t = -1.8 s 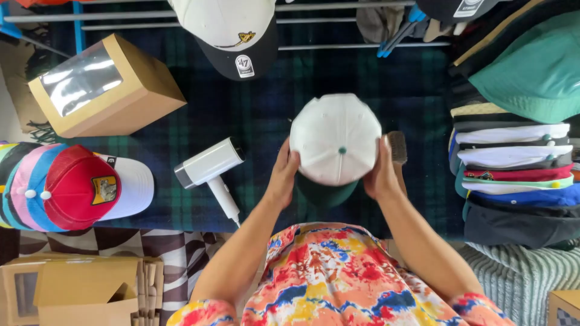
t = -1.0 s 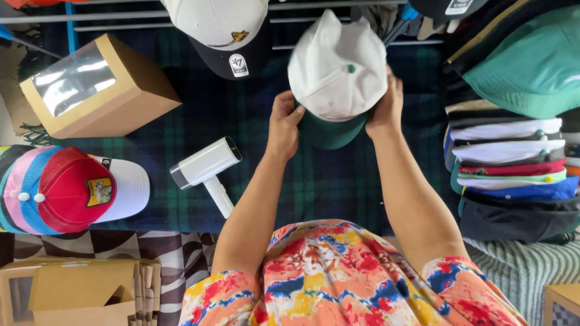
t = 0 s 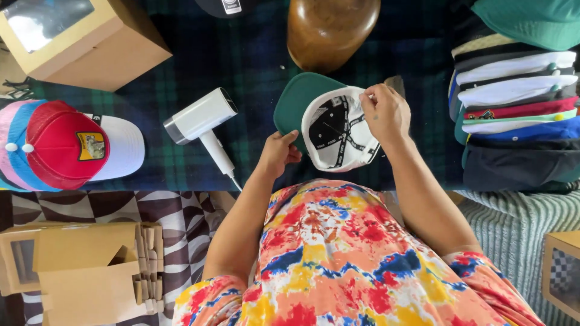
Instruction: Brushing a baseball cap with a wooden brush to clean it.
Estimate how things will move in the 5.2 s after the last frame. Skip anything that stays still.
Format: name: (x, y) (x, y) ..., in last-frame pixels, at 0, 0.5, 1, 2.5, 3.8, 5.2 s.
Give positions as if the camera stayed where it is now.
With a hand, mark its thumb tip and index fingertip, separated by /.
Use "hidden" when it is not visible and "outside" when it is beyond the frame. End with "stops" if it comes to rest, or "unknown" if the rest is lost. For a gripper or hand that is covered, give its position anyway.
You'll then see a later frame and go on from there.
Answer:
white baseball cap with green brim: (328, 121) (333, 123) (343, 125) (344, 134) (348, 136) (350, 134)
wooden brush: (395, 89) (394, 107) (336, 115) (342, 84) (324, 140) (318, 150)
left hand: (296, 132)/(296, 136) (299, 140)/(287, 125) (311, 140)/(302, 126) (316, 154)/(303, 137) (316, 157)/(307, 145) (320, 156)/(311, 143)
right hand: (363, 97)/(368, 94) (386, 140)/(399, 127) (353, 136)/(355, 140) (346, 99)/(342, 116) (339, 151)/(352, 151) (327, 159)/(345, 160)

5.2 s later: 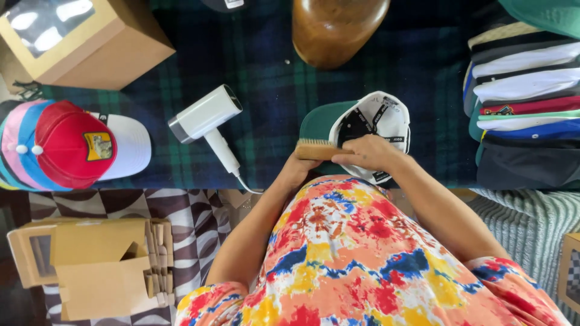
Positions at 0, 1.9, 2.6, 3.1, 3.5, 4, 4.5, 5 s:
wooden brush: (323, 151) (323, 133) (352, 106) (331, 137) (345, 98) (358, 88) (326, 122) (319, 150)
left hand: (326, 158)/(317, 143) (327, 157)/(318, 147) (325, 155)/(315, 144) (324, 157)/(313, 144) (326, 156)/(317, 145) (328, 160)/(320, 147) (326, 159)/(318, 149) (330, 161)/(325, 151)
right hand: (333, 161)/(351, 161) (348, 141)/(343, 134) (361, 130)/(361, 134) (351, 146)/(359, 150) (349, 123)/(354, 132) (353, 124)/(355, 116) (341, 138)/(354, 142) (338, 149)/(345, 144)

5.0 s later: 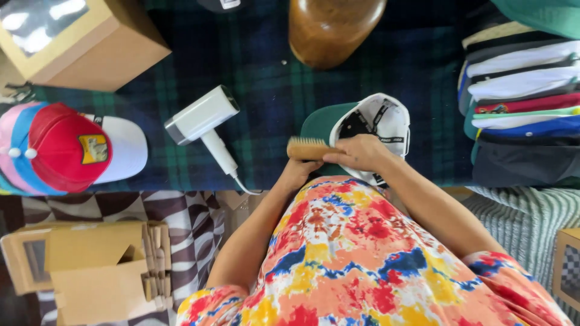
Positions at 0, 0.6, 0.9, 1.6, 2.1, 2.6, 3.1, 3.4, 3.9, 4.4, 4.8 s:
white baseball cap with green brim: (356, 136) (354, 138) (355, 139) (349, 131) (323, 116) (303, 104) (315, 104) (311, 109) (312, 109) (325, 108) (332, 116)
wooden brush: (314, 150) (325, 126) (321, 140) (359, 128) (384, 127) (347, 135) (345, 147) (336, 157) (365, 123) (372, 115) (345, 115)
left hand: (325, 161)/(321, 152) (323, 160)/(316, 149) (321, 162)/(314, 152) (307, 138)/(301, 132) (298, 154)/(298, 152) (300, 140)/(298, 135) (309, 140)/(307, 141) (308, 139)/(306, 133) (306, 141)/(305, 140) (316, 144)/(312, 139) (322, 151)/(318, 146)
right hand: (334, 149)/(340, 145) (342, 145)/(355, 148) (342, 154)/(342, 148) (368, 146)/(372, 156) (388, 142)/(389, 158) (362, 146)/(368, 155) (374, 150)/(370, 146) (365, 154)/(367, 153) (371, 139)/(378, 152) (370, 133)/(377, 140) (350, 133)/(355, 121)

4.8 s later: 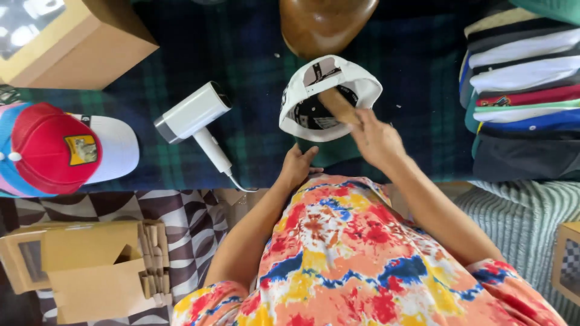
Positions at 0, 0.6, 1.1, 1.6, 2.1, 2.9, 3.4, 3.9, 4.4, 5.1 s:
white baseball cap with green brim: (329, 109) (332, 108) (334, 103) (335, 108) (333, 111) (341, 113) (336, 109) (335, 115) (338, 118) (331, 109)
wooden brush: (342, 109) (349, 118) (341, 111) (346, 107) (324, 116) (366, 93) (315, 124) (366, 106) (356, 106) (363, 103)
left hand: (319, 146)/(314, 141) (320, 143)/(308, 136) (313, 141)/(308, 135) (308, 145)/(307, 144) (304, 142)/(300, 147) (307, 144)/(301, 146) (305, 140)/(300, 136) (298, 127)/(300, 120) (305, 136)/(291, 124) (296, 132)/(294, 132)
right hand: (347, 127)/(352, 115) (360, 138)/(360, 128) (353, 130)/(355, 121) (355, 125)/(359, 121) (352, 126)/(354, 120) (368, 113)/(372, 113) (331, 141)/(331, 128) (372, 120)/(380, 114) (358, 116)/(364, 114) (359, 119)/(370, 121)

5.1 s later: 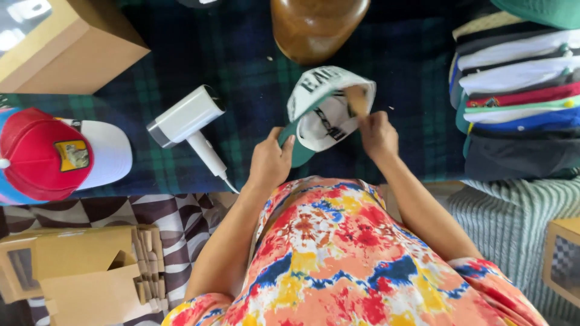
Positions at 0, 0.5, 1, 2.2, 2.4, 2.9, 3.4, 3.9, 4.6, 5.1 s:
white baseball cap with green brim: (328, 112) (327, 110) (328, 111) (332, 116) (331, 111) (322, 113) (322, 117) (325, 114) (328, 122) (342, 102)
wooden brush: (359, 105) (331, 139) (325, 128) (326, 147) (346, 122) (366, 114) (321, 132) (345, 106) (349, 144) (331, 129)
left hand: (293, 136)/(291, 136) (292, 136)/(290, 137) (296, 138)/(293, 140) (300, 147)/(297, 147) (297, 144)/(293, 144) (283, 134)/(281, 137) (294, 139)/(290, 140) (295, 139)/(288, 137) (300, 98)/(289, 84) (318, 99)/(308, 89)
right hand: (355, 121)/(366, 123) (347, 151)/(355, 152) (346, 144)/(358, 144) (345, 153)/(349, 151) (354, 145)/(361, 150) (367, 143)/(371, 143) (337, 145)/(342, 142) (353, 131)/(362, 135) (361, 154)/(372, 155) (348, 147)/(355, 142)

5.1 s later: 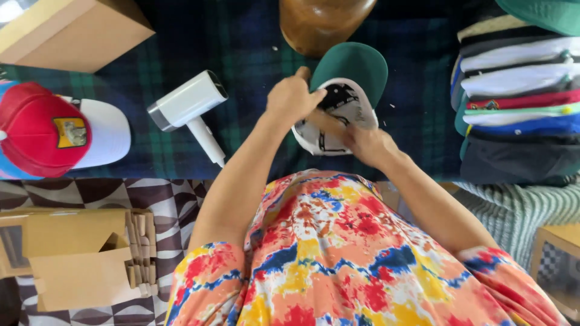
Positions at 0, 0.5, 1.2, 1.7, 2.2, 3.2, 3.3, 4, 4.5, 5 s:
white baseball cap with green brim: (342, 98) (343, 91) (354, 89) (353, 92) (350, 91) (337, 94) (337, 95) (340, 93) (335, 99) (335, 94)
wooden brush: (329, 125) (340, 111) (344, 144) (344, 115) (338, 110) (320, 136) (321, 138) (334, 120) (323, 124) (327, 127)
left hand: (318, 94)/(309, 83) (323, 86)/(320, 79) (330, 77)/(335, 67) (342, 72)/(334, 68) (334, 76)/(329, 66) (327, 74)/(323, 70) (325, 77)/(322, 71) (322, 87)/(324, 77) (323, 88)/(319, 80) (325, 75)/(322, 68)
right hand: (345, 144)/(352, 140) (343, 136)/(348, 120) (364, 148)/(361, 143) (354, 128)/(359, 118) (348, 135)/(350, 125) (333, 142)/(346, 137) (339, 144)/(354, 142) (342, 136)/(353, 137) (336, 144)/(343, 144) (344, 139)/(353, 136)

